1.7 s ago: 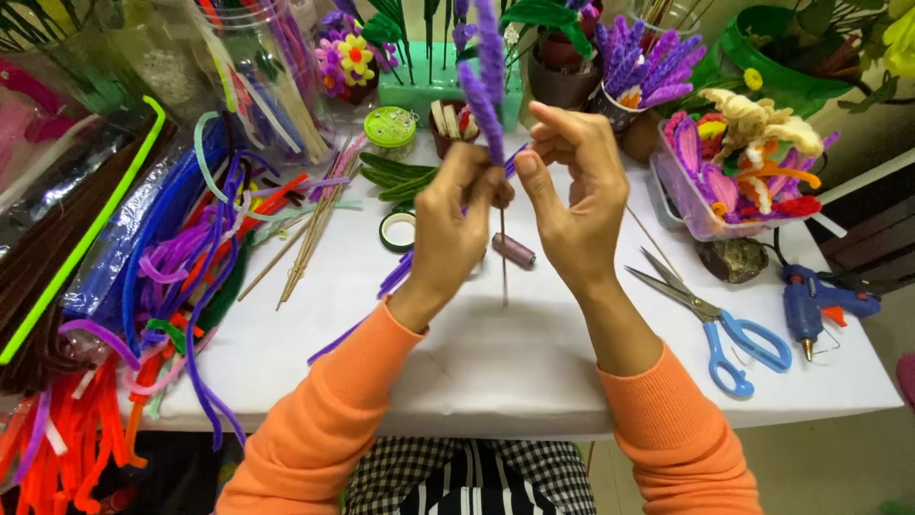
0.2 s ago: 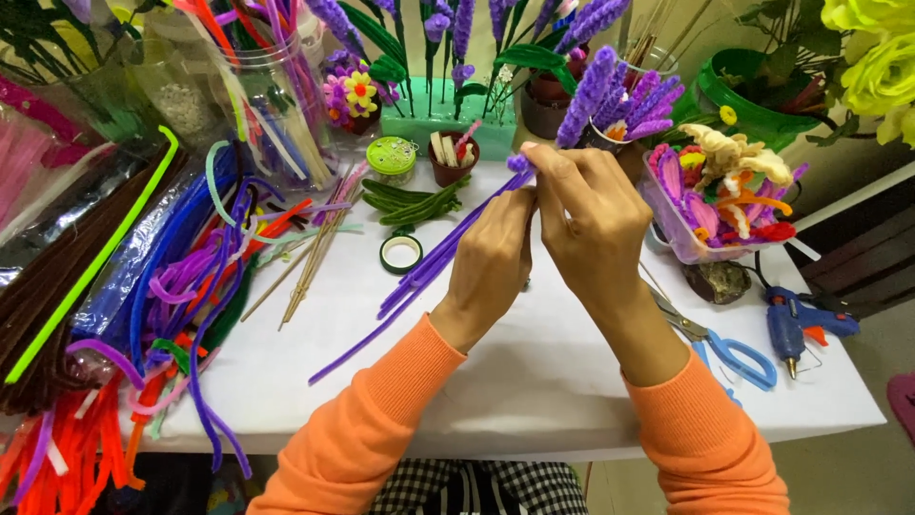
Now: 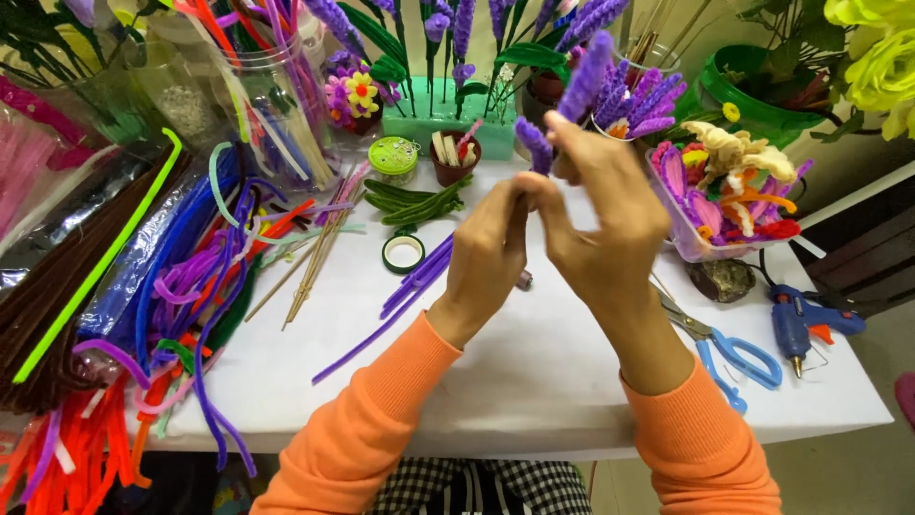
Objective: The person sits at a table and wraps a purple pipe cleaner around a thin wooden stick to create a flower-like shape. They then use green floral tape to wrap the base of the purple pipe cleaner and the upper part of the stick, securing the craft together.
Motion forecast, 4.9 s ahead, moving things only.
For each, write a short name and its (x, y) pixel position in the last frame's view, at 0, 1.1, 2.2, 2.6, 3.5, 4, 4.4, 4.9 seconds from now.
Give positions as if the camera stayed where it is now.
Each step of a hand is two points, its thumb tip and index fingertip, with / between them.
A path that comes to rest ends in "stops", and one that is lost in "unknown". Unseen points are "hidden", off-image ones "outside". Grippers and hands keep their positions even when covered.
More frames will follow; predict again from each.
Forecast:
purple pipe cleaner flower on a wooden stick: (552, 154) (547, 184) (520, 181) (518, 180) (511, 183) (511, 186) (522, 189) (534, 179)
left hand: (523, 200)/(530, 191) (543, 207)/(545, 209) (520, 190)/(512, 190) (520, 187)/(517, 189) (507, 183)/(514, 182) (513, 193)/(511, 191) (527, 195)/(525, 194) (532, 211)/(538, 202)
right hand: (531, 167)/(556, 124) (538, 197)/(547, 173) (524, 205)/(520, 203) (518, 200)/(517, 197) (519, 196)/(511, 201) (513, 200)/(513, 197) (535, 184)/(541, 175) (534, 183)/(544, 185)

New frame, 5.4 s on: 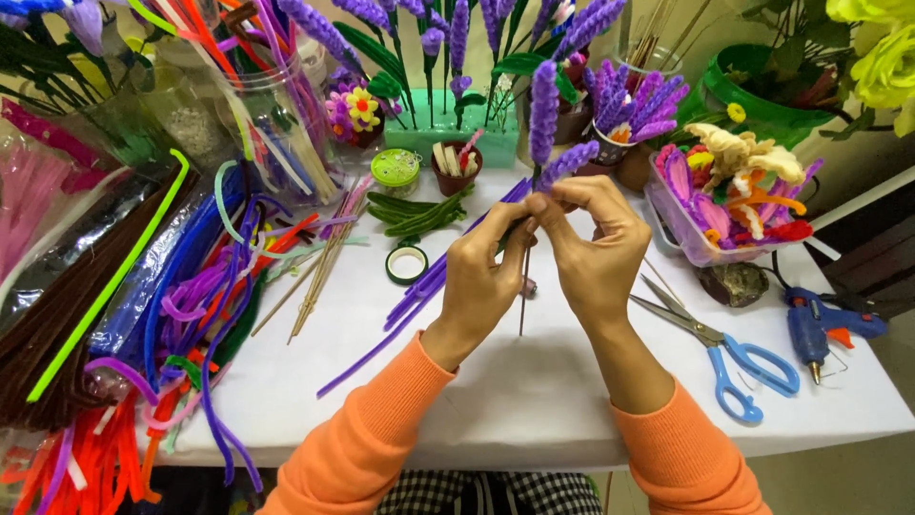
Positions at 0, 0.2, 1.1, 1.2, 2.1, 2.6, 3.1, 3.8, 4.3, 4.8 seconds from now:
purple pipe cleaner flower on a wooden stick: (536, 189) (535, 189) (546, 230) (544, 231) (484, 177) (481, 178) (483, 181) (482, 178) (478, 174) (469, 174)
green floral tape roll: hidden hidden (485, 293) (483, 293) (463, 291) (465, 290) (462, 291) (463, 290) (464, 286) (456, 283)
left hand: (530, 225)/(538, 214) (531, 224)/(536, 222) (549, 244)/(552, 232) (546, 246)/(549, 239) (493, 188)/(495, 186) (490, 189)/(488, 189) (491, 189)/(491, 187) (492, 190)/(493, 189) (486, 185)/(489, 185) (479, 183)/(479, 181)
right hand: (527, 193)/(543, 193) (535, 189)/(542, 199) (551, 207)/(521, 219) (545, 206)/(522, 220) (513, 225)/(502, 232) (492, 228)/(490, 226) (497, 231)/(483, 238) (500, 244)/(487, 242) (490, 241)/(488, 238) (491, 239)/(489, 235)

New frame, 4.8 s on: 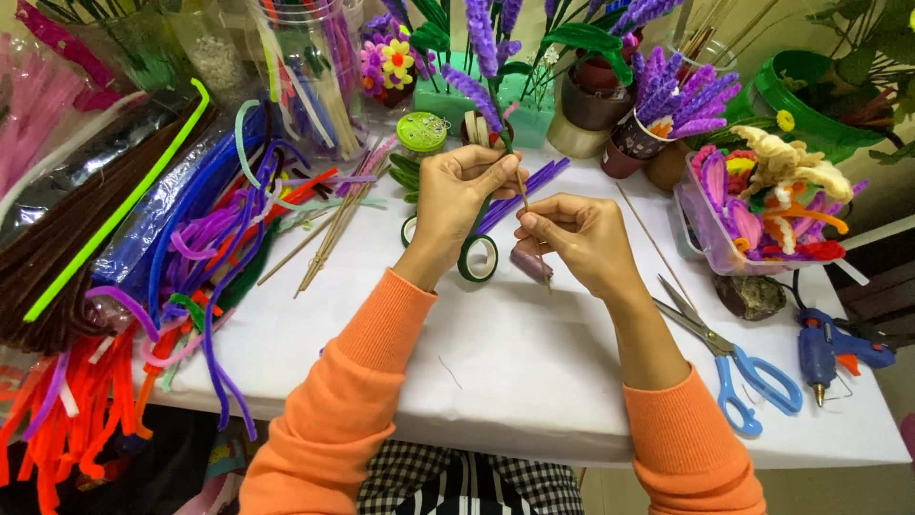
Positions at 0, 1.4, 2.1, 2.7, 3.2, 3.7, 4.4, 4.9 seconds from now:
right hand: (521, 217)/(519, 213) (529, 223)/(518, 222) (531, 223)/(516, 218) (534, 210)/(530, 206) (528, 219)/(528, 213) (529, 215)/(526, 213) (291, 256)/(274, 252) (271, 236)/(272, 245)

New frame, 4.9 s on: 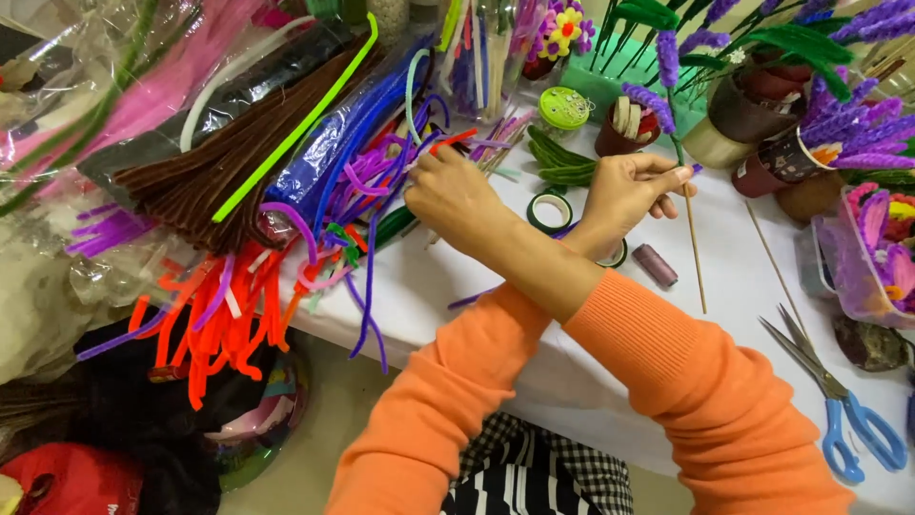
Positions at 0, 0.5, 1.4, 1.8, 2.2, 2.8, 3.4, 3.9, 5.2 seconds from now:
purple pipe cleaner flower on a wooden stick: (679, 150) (714, 161) (799, 180) (792, 180) (800, 181) (807, 194) (802, 200) (780, 176) (755, 155)
green floral tape roll: (612, 252) (628, 267) (699, 274) (693, 272) (699, 276) (707, 278) (707, 281) (701, 273) (690, 264)
green pipe cleaner leaf: (393, 225) (668, 158) (880, 163) (876, 158) (872, 152) (886, 158) (888, 171) (790, 230) (741, 231)
left hand: (690, 171)/(687, 170) (724, 186)/(718, 178) (791, 213)/(789, 206) (783, 212)/(778, 206) (788, 217)/(784, 214) (801, 223)/(794, 218) (797, 230)/(791, 225) (784, 198)/(781, 195) (771, 186)/(762, 176)
right hand: (424, 194)/(422, 203) (680, 191)/(691, 169) (799, 210)/(808, 199) (798, 207)/(806, 196) (795, 210)/(801, 197) (804, 215)/(801, 193) (813, 213)/(795, 203) (799, 226)/(794, 214) (740, 233)/(738, 227)

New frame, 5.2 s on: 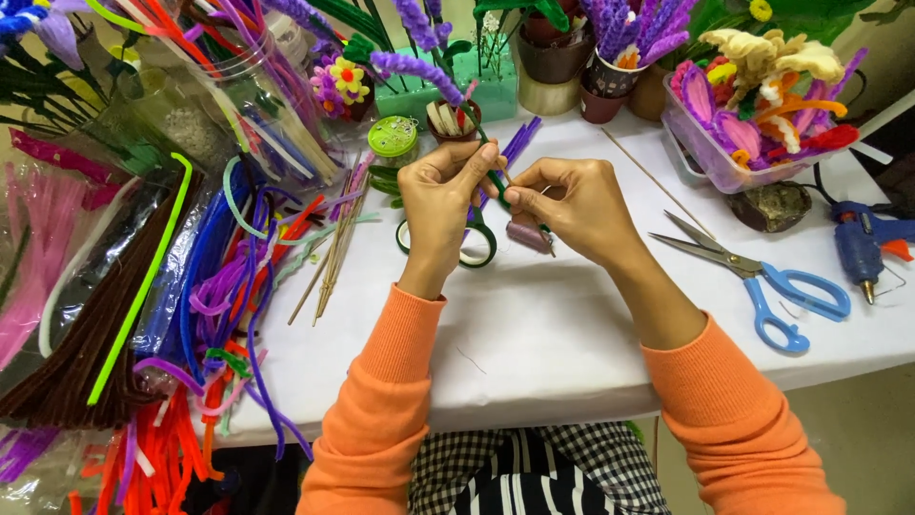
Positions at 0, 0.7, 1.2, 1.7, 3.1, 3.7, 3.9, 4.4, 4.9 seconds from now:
purple pipe cleaner flower on a wooden stick: (476, 126) (476, 125) (476, 126) (503, 134) (524, 132) (544, 140) (546, 138) (535, 129) (489, 120)
green floral tape roll: (475, 245) (473, 250) (470, 244) (476, 243) (484, 243) (495, 246) (494, 251) (499, 245) (485, 242)
green pipe cleaner leaf: (508, 193) (522, 209) (523, 122) (538, 78) (560, 94) (573, 98) (578, 98) (566, 84) (485, 75)
left hand: (496, 147)/(494, 140) (487, 143)/(490, 135) (489, 144)/(491, 137) (512, 156)/(509, 150) (528, 166)/(523, 155) (545, 184)/(541, 175) (547, 180)/(538, 172) (542, 177)/(531, 164) (515, 159)/(506, 152)
right hand: (511, 195)/(509, 189) (525, 191)/(526, 188) (534, 173)/(531, 168) (525, 159)/(529, 152) (526, 158)/(526, 142) (538, 165)/(527, 163) (539, 161)/(533, 158) (534, 149)/(522, 149) (525, 165)/(519, 189)

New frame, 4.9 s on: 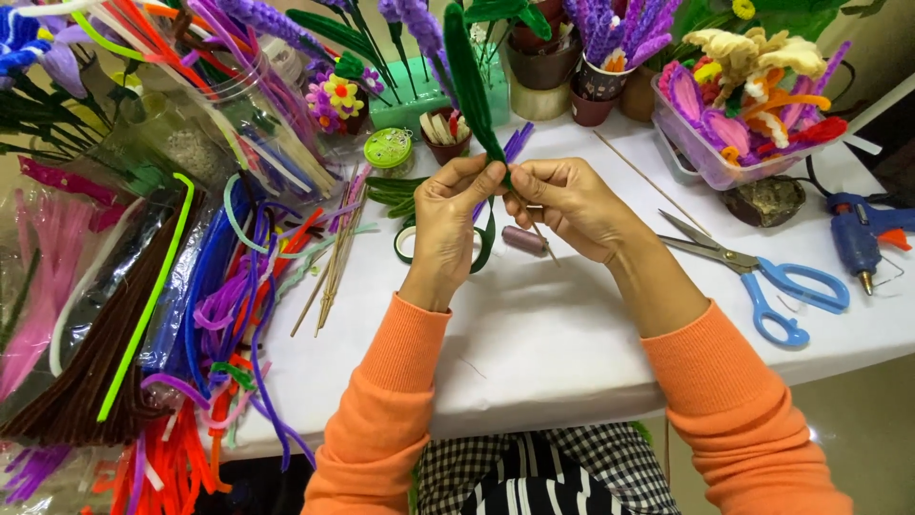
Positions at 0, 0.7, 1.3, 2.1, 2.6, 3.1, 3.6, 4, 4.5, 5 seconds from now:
purple pipe cleaner flower on a wooden stick: (475, 129) (468, 131) (462, 128) (463, 127) (451, 135) (457, 129) (453, 130) (462, 134) stops
green pipe cleaner leaf: (469, 86) (433, 115) (424, 120) (433, 116) (438, 132) (431, 103) (444, 99) (451, 97) (434, 121) (434, 111)
right hand: (512, 171)/(507, 195) (501, 169)/(505, 175) (499, 173)/(494, 173) (502, 171)/(506, 168) (501, 169)/(506, 173) (498, 172)/(502, 174) (500, 177)/(496, 181) (508, 174)/(505, 177) stops

